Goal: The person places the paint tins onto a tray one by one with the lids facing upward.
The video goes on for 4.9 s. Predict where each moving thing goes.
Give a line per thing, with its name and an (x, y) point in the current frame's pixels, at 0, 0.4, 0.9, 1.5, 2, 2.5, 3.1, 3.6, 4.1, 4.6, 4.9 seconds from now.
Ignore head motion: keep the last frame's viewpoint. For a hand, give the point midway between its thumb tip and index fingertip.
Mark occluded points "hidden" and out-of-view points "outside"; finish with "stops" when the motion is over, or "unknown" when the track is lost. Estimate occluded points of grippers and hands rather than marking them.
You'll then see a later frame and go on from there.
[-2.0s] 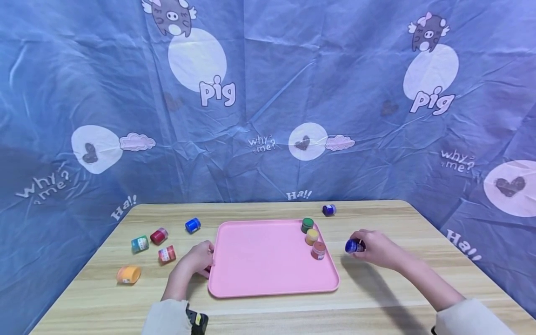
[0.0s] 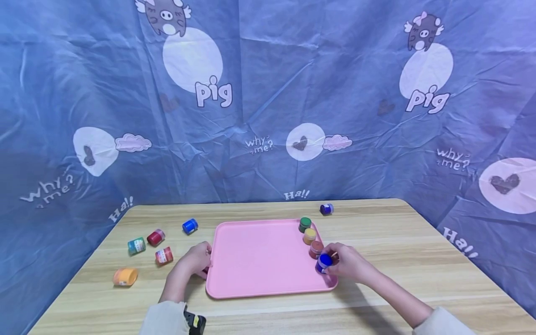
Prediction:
right hand: (331, 268) (330, 270) (330, 271) (332, 267) (340, 228) (337, 203) (335, 209) (333, 212) (334, 213) (333, 217) (334, 218)

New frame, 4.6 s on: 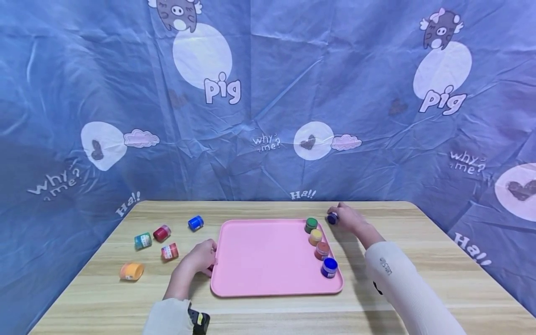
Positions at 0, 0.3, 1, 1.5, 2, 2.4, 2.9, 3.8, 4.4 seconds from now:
purple paint tin: (332, 218) (334, 218) (333, 218) (332, 216) (329, 214) (323, 212) (314, 212) (296, 216) (294, 223)
right hand: (340, 219) (341, 220) (342, 221) (339, 220) (336, 217) (330, 215) (320, 217) (301, 219) (299, 226)

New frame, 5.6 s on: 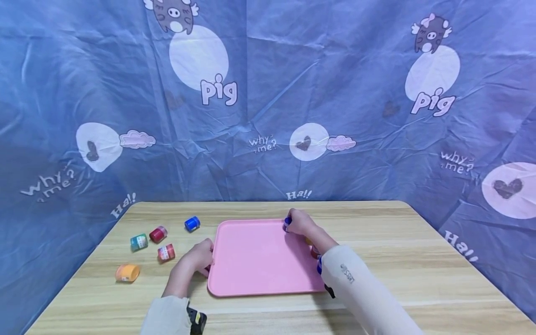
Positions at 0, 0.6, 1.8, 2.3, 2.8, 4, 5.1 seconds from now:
orange-red paint tin: (166, 252) (166, 252) (166, 252) (166, 252) hidden (198, 236) (236, 225)
left hand: (216, 261) (216, 261) (211, 255) (173, 245) unknown
right hand: (292, 226) (306, 216) (331, 246) stops

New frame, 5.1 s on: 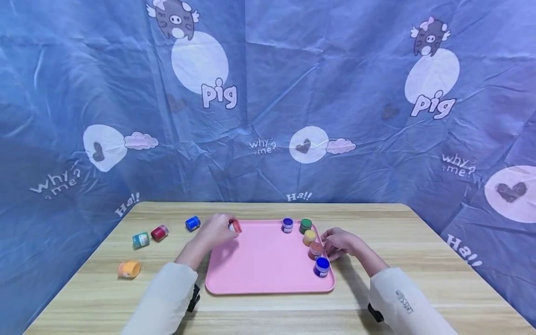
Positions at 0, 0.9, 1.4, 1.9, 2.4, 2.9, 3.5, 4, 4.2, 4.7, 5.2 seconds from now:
orange-red paint tin: (234, 226) (265, 218) (277, 221) (287, 228) (290, 235) stops
left hand: (240, 233) (271, 225) (282, 227) (292, 233) (296, 239) (295, 243) (293, 242) (258, 222) (234, 215) (201, 217) (197, 227)

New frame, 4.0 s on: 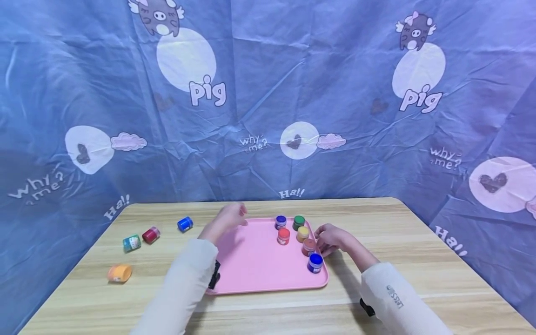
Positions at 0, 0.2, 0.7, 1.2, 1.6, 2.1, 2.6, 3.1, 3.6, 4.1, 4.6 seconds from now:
bright blue paint tin: (185, 223) (185, 223) (185, 223) (188, 222) (189, 222) (200, 216) (225, 213) (242, 218) (259, 224) (271, 229) (280, 235)
left hand: (251, 221) (227, 215) (193, 218) (190, 229) (191, 229) (203, 219) (230, 216) (249, 221) (265, 228) (278, 234) (287, 240)

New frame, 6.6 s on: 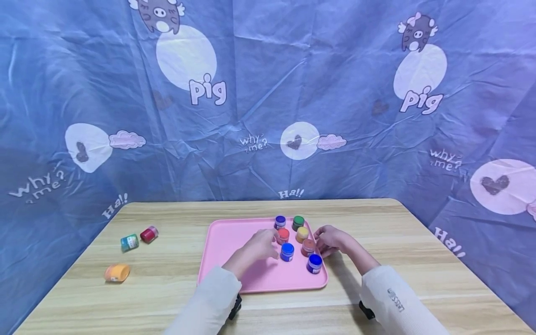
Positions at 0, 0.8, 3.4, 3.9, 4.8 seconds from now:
light orange paint tin: (117, 273) (117, 273) hidden hidden (170, 256)
left hand: (284, 253) (224, 241) unknown

